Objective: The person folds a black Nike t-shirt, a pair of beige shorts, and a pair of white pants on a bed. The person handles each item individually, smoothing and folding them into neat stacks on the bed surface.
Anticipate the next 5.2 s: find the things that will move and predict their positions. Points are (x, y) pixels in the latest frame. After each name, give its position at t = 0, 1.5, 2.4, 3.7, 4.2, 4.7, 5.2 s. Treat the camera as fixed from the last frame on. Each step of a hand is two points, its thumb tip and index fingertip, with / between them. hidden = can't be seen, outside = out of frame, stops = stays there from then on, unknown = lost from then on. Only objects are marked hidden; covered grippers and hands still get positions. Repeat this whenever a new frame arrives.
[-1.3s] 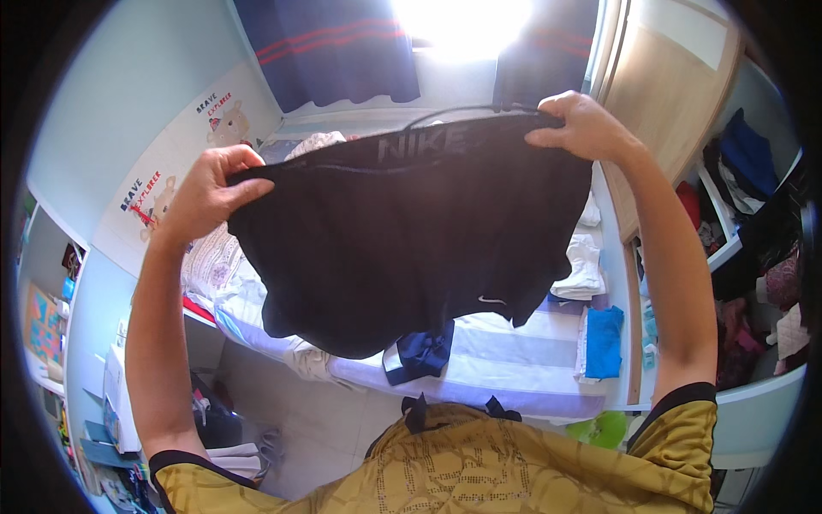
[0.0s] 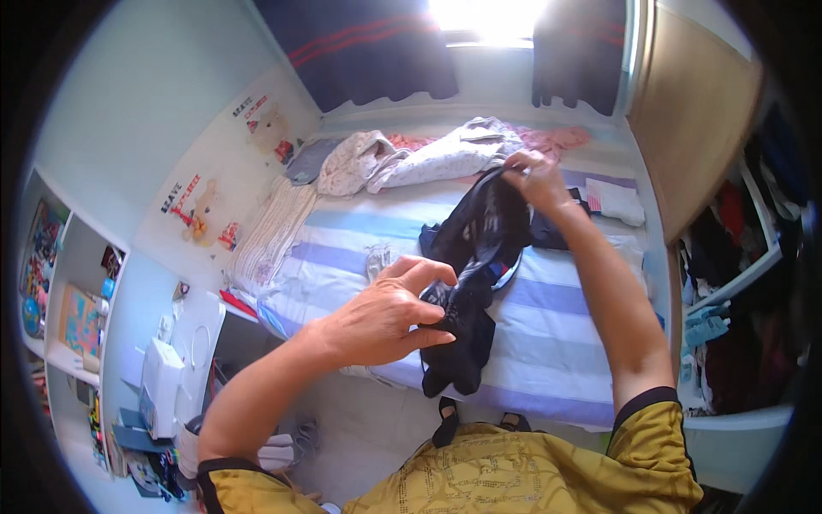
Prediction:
black Nike shorts: (473, 270) (559, 353) (529, 377) (492, 389) (476, 375) (482, 371) (459, 343)
left hand: (450, 336)/(431, 318) (567, 406)/(577, 381) (528, 399)/(545, 386) (491, 397)/(492, 364) (440, 384)/(442, 366) (458, 377)/(463, 364) (389, 333)/(405, 325)
right hand: (502, 178)/(508, 164) (539, 335)/(546, 321) (555, 428)/(544, 414) (464, 388)/(473, 369) (509, 368)/(506, 364) (496, 371)/(493, 358) (499, 300)/(504, 310)

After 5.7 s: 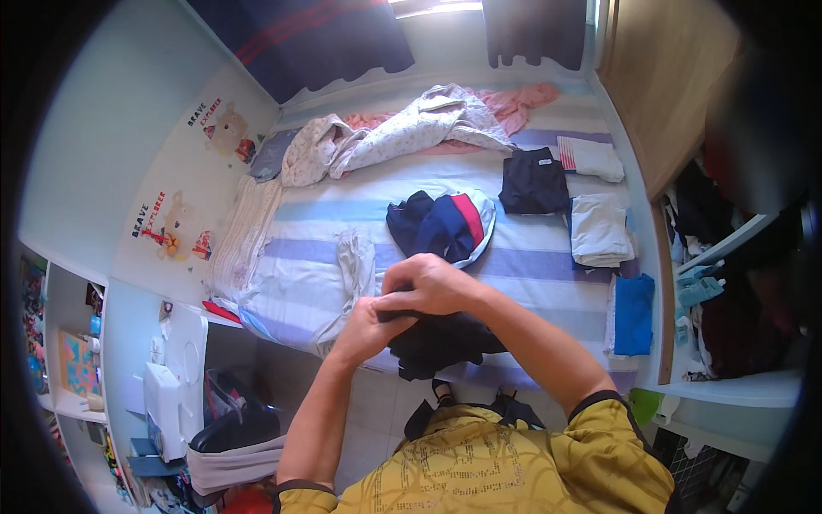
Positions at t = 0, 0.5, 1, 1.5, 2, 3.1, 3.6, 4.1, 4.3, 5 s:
black Nike shorts: (437, 341) (416, 338) (441, 353) (411, 363) (398, 379) (312, 279) (334, 303) (366, 314) (335, 325) (361, 294)
left hand: (415, 322)/(413, 314) (393, 342)/(398, 334) (443, 400)/(453, 365) (372, 388)/(383, 357) (363, 386)/(370, 374) (210, 332)/(204, 322) (215, 318)/(214, 312) (246, 282)/(251, 279) (293, 233)/(296, 245) (308, 261)/(304, 203)
right hand: (385, 301)/(389, 295) (434, 326)/(433, 319) (431, 330)/(422, 322) (458, 357)/(451, 346) (386, 355)/(403, 347) (432, 105)/(435, 100) (453, 170)/(452, 153) (483, 153)/(488, 138) (391, 227)/(387, 195) (434, 328)/(456, 287)

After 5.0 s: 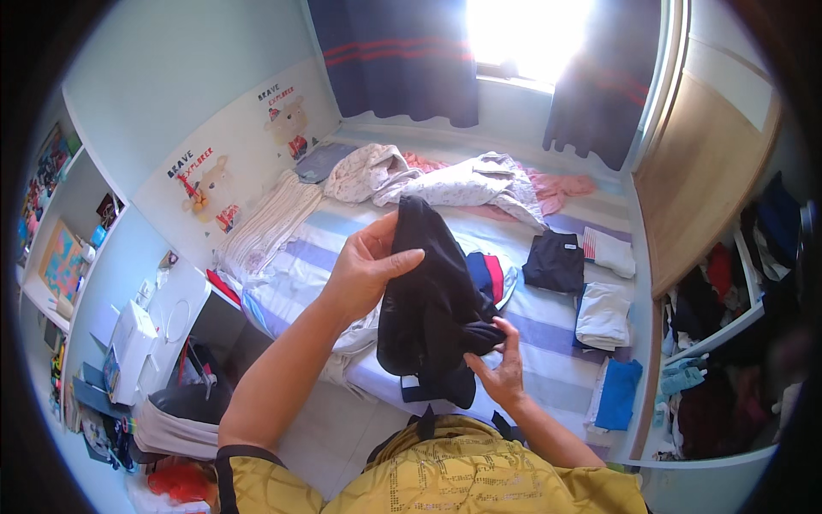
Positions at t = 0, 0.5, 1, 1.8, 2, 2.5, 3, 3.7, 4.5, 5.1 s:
black Nike shorts: (430, 302) (471, 317) (501, 364) (484, 389) (498, 367) (485, 322) (459, 256) (457, 276) (469, 292) (484, 318)
left hand: (420, 254)/(421, 209) (474, 345)/(481, 295) (495, 386)/(509, 331) (474, 401)/(492, 374) (444, 403)/(450, 395) (351, 294)/(348, 286) (304, 256)/(294, 238) (306, 273)/(285, 261) (371, 240)/(371, 241) (478, 321)/(490, 292)
right hand: (470, 352)/(497, 322) (439, 354)/(424, 329) (430, 365)/(418, 349) (497, 373)/(507, 358) (536, 320)/(539, 308) (604, 272)/(614, 253) (605, 202)/(606, 197) (611, 191)/(605, 186) (542, 218)/(545, 221) (480, 312)/(492, 284)

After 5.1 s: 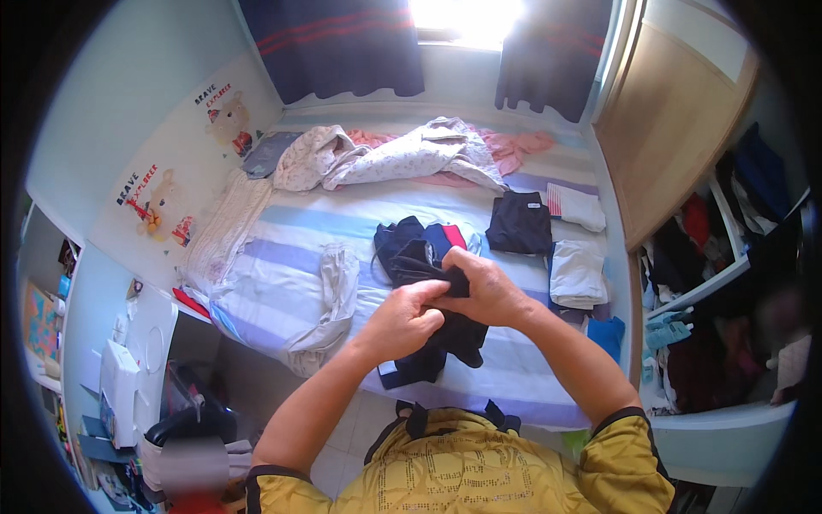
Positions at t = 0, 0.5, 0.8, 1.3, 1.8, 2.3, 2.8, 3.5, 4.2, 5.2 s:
black Nike shorts: (443, 308) (479, 336) (524, 302) (521, 325) (486, 363) (541, 323) (537, 311) (475, 374) (492, 358) (489, 356)
left hand: (436, 314)/(446, 279) (441, 315)/(443, 297) (486, 270)/(498, 249) (475, 373)/(491, 362) (451, 420)/(457, 418) (505, 319)/(515, 311) (486, 358)/(502, 349) (440, 435)/(447, 434) (463, 384)/(472, 382) (461, 361)/(454, 359)
right hand: (438, 302)/(448, 270) (513, 308)/(507, 277) (577, 271)/(579, 250) (562, 383)/(553, 372) (506, 428)/(505, 420) (574, 330)/(575, 316) (577, 371)/(572, 358) (504, 394)/(511, 398) (503, 395)/(487, 397) (511, 368)/(517, 367)

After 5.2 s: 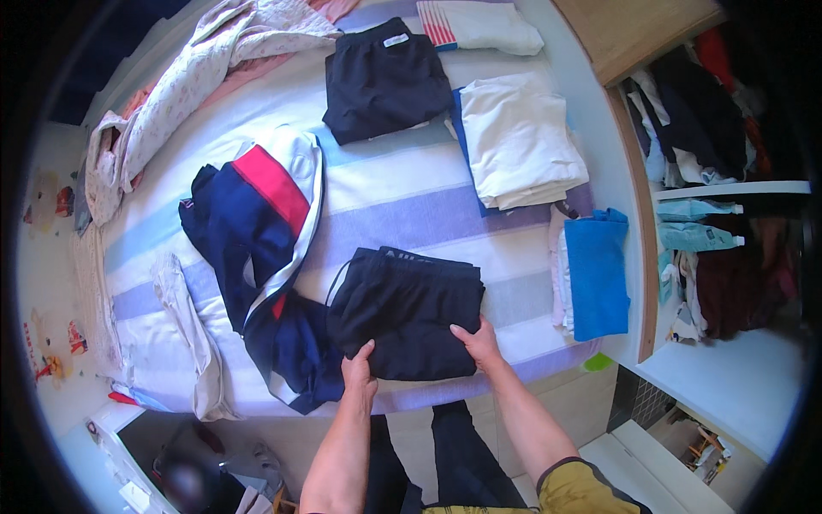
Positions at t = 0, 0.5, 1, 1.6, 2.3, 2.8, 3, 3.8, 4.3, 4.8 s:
black Nike shorts: (411, 315) (409, 334) (413, 335) (437, 327) (452, 329) (490, 292) (486, 288) stops
left hand: (372, 342)/(364, 334) (364, 363)/(363, 356) (372, 359)/(360, 346) (407, 379)/(416, 347) (464, 392)/(469, 367) (468, 369)/(477, 338) (468, 340)/(485, 313) (416, 358)/(408, 325) (367, 363)/(357, 333) (373, 350)/(371, 326)
right hand: (450, 327)/(460, 312) (449, 378)/(453, 364) (460, 370)/(463, 353) (458, 349)/(464, 329) (460, 348)/(462, 332) (520, 285)/(534, 263) (502, 314)/(520, 280) (492, 269)/(514, 242) (487, 281)/(525, 247) (362, 344)/(357, 309)

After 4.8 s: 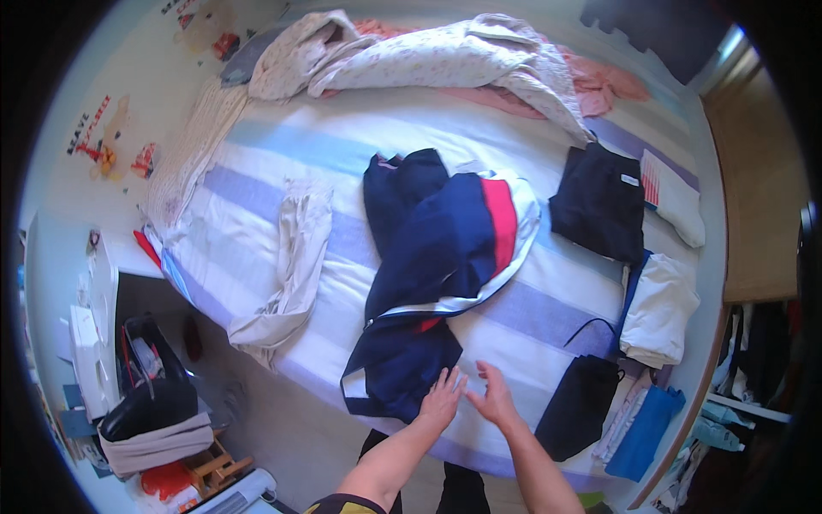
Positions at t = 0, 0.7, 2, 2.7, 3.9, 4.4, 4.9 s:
navy jacket with red and white panels: (430, 283) (443, 289) (329, 310) (529, 298) (260, 223) stops
light beige pants: (293, 276) (293, 276) (293, 276) (310, 265) (331, 437) hidden hidden
left hand: (451, 398)/(464, 377) (360, 383)/(362, 365) (350, 401)/(364, 374) (311, 319)/(288, 291) (220, 497)/(255, 481) unknown
right hand: (464, 392)/(479, 363) (482, 283)/(482, 282) (345, 397)/(340, 336) (594, 306)/(600, 289) (364, 357)/(359, 344) unknown

